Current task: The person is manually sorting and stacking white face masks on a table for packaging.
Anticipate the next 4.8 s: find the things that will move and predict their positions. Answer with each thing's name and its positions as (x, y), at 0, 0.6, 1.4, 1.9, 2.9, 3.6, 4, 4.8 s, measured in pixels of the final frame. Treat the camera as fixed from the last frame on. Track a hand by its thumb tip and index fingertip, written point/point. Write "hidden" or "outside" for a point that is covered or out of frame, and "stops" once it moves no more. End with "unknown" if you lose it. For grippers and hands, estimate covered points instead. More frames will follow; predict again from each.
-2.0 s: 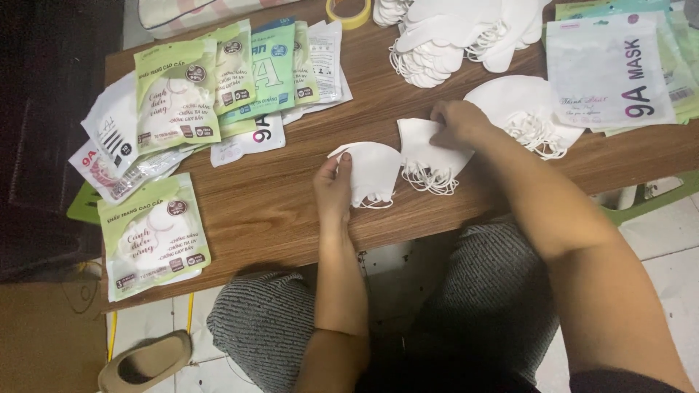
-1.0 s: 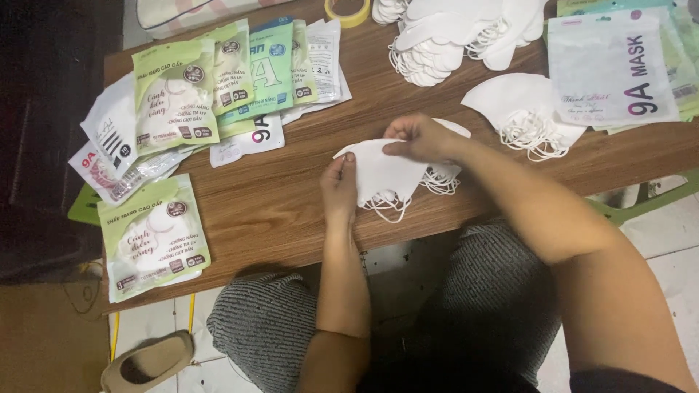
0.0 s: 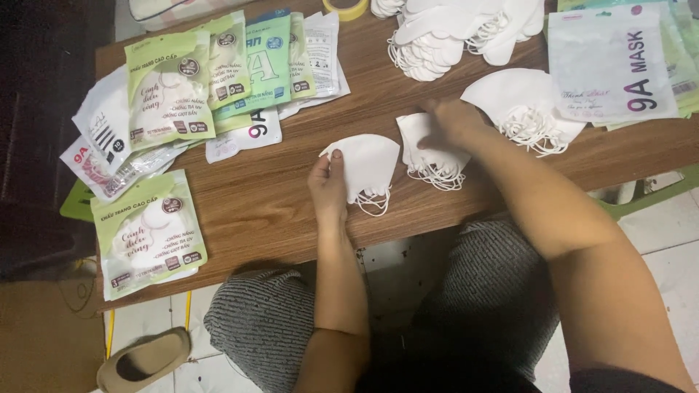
white folded face mask: (428, 141) (407, 153) (377, 161) (374, 162) hidden hidden hidden hidden
white folded face mask: hidden hidden hidden (425, 144) (395, 166) (374, 160) (375, 161) hidden
white folded face mask: hidden hidden hidden hidden hidden (432, 146) (432, 146) (426, 128)
left hand: (334, 154)/(340, 152) (342, 156)/(347, 153) (350, 154)/(351, 152) (344, 155)/(345, 152) (353, 156)/(357, 153) (343, 154)/(344, 150) (344, 156)/(345, 151) (340, 152)/(340, 150)
right hand: (421, 143)/(427, 113) (402, 131)/(404, 127) (392, 129)/(392, 130) (414, 147)/(423, 120) (389, 151)/(387, 147) (422, 139)/(424, 109) (421, 143)/(427, 117) (422, 110)/(422, 100)

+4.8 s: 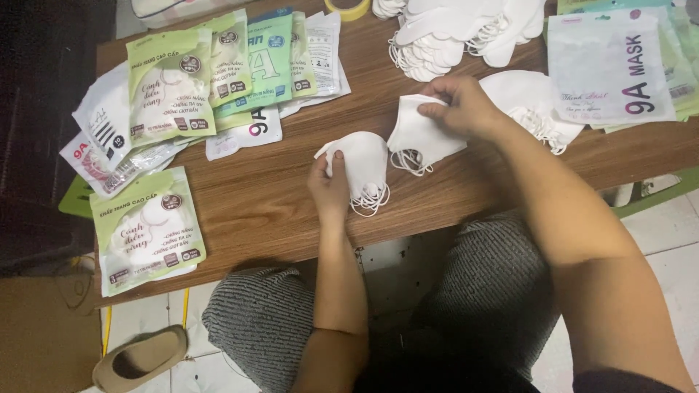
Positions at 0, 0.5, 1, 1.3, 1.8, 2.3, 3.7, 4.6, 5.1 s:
stack of white face masks: (360, 165) (369, 178) (377, 177) (380, 174) (377, 163) (384, 161) (362, 167) (377, 166) (370, 164)
white folded face mask: (424, 129) (400, 167) (394, 173) (387, 172) (380, 161) (385, 160) hidden hidden hidden
white folded face mask: hidden hidden hidden hidden hidden hidden (410, 157) (379, 164) (371, 162)
white folded face mask: hidden hidden hidden hidden hidden hidden (433, 110) (432, 127) (432, 143)
left hand: (338, 153)/(338, 150) (359, 157)/(362, 155) (362, 156)/(365, 155) (358, 155)/(361, 153) (361, 155)/(323, 128) (373, 166)/(376, 151) (357, 151)/(363, 153) (359, 155)/(355, 156) (343, 156)/(345, 152)
right hand: (420, 112)/(420, 101) (395, 151)/(389, 137) (386, 155)/(382, 146) (377, 154)/(375, 139) (381, 165)/(377, 149) (380, 155)/(382, 144) (403, 170)/(393, 138) (430, 134)/(449, 103) (433, 142)/(440, 110)

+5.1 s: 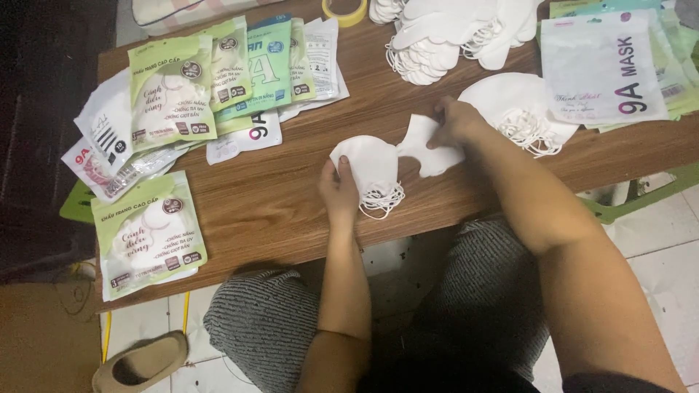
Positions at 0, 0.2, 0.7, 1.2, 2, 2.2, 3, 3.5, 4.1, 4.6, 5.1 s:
stack of white face masks: (369, 167) (369, 168) (369, 170) (369, 176) (322, 149) (322, 149) (342, 155) (347, 160) (352, 162) (366, 172) (371, 168)
white folded face mask: (430, 146) (431, 151) (413, 130) (393, 167) (322, 147) (322, 147) (342, 153) (347, 157) hidden hidden hidden
small bundle of white face masks: hidden hidden hidden hidden (370, 173) (376, 169) (430, 141) (439, 141) stops
white folded face mask: hidden hidden hidden hidden hidden hidden hidden (429, 138) (410, 134) (386, 173) (372, 166)
left hand: (342, 159)/(344, 155) (344, 158)/(345, 155) (346, 159)/(356, 157) (353, 158)/(362, 154) (292, 163)/(294, 154) (292, 162)/(293, 152) (309, 161)/(313, 153) (316, 158)/(317, 153) (330, 160)/(335, 157) (349, 157)/(358, 158) (348, 160)/(356, 159)
right hand: (431, 145)/(437, 113) (428, 145)/(430, 128) (421, 121)/(408, 91) (387, 154)/(385, 152) (358, 186)/(364, 177) (360, 192)/(369, 177) (423, 149)/(425, 114) (424, 144)/(427, 112) (411, 120)/(411, 110) (376, 154)/(376, 153) (384, 139)/(387, 136)

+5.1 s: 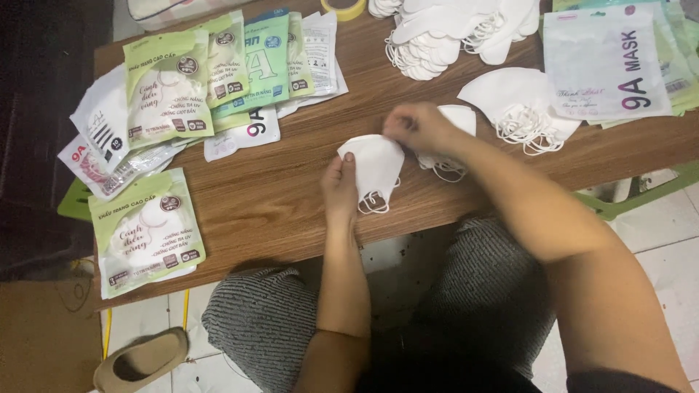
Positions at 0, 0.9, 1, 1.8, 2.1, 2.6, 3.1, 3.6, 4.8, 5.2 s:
white folded face mask: (453, 123) (429, 130) (422, 129) (391, 168) (389, 169) (377, 164) (377, 164) hidden hidden hidden
white folded face mask: hidden hidden hidden (447, 123) (447, 123) (447, 123) (432, 132) (425, 121) (394, 167) (380, 161)
right hand: (385, 137)/(388, 134) (428, 113)/(428, 104) (421, 117)/(423, 107) (383, 150)/(382, 150) (380, 153)/(379, 153) (412, 142)/(410, 117) (427, 145)/(431, 108) (429, 98)/(429, 93) (377, 149)/(374, 147) (423, 146)/(422, 110)

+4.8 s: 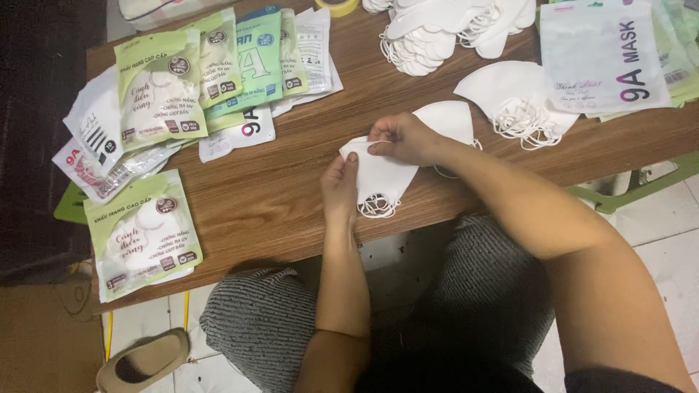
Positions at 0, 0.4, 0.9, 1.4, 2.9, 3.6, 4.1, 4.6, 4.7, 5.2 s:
white folded face mask: (387, 169) (373, 163) (372, 164) hidden hidden hidden hidden hidden hidden hidden
white folded face mask: (446, 120) (446, 120) (427, 130) (418, 123) (383, 162) (374, 162) hidden hidden hidden hidden
left hand: (351, 156)/(357, 154) (341, 155)/(346, 152) (341, 155)/(346, 152) (338, 156)/(342, 149) (350, 160)/(337, 133) (350, 160)/(348, 146) stops
right hand: (374, 149)/(370, 146) (420, 144)/(419, 108) (426, 134)/(433, 102) (423, 101)/(423, 96) (425, 140)/(430, 105) (433, 109)/(432, 99) (432, 132)/(435, 108) (432, 133)/(435, 106) (433, 134)/(436, 105) (428, 134)/(432, 119)

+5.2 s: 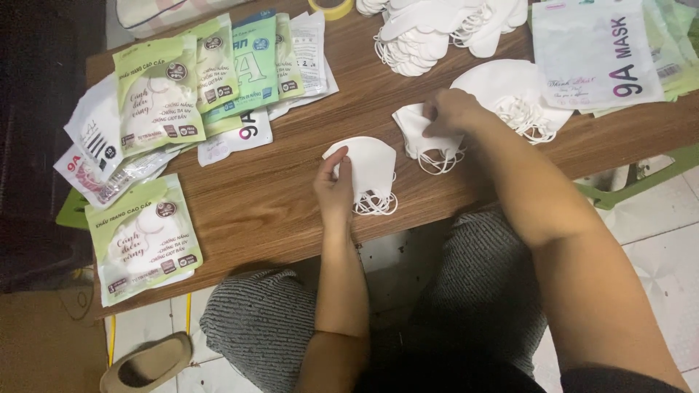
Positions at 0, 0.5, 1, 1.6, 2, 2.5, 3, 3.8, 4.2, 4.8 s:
white folded face mask: (424, 128) (404, 135) (382, 168) (372, 166) (374, 166) (374, 167) hidden hidden hidden hidden
white folded face mask: hidden hidden (432, 122) (432, 122) (432, 122) (423, 128) (417, 119) (388, 161) (390, 163) (392, 167)
right hand: (425, 134)/(429, 119) (400, 144)/(395, 124) (374, 173)/(367, 159) (402, 137)/(398, 131) (421, 136)/(427, 101) (420, 134)/(428, 104) (421, 102)/(422, 92) (381, 143)/(378, 139) (380, 146)/(379, 145) (376, 152)/(371, 142)

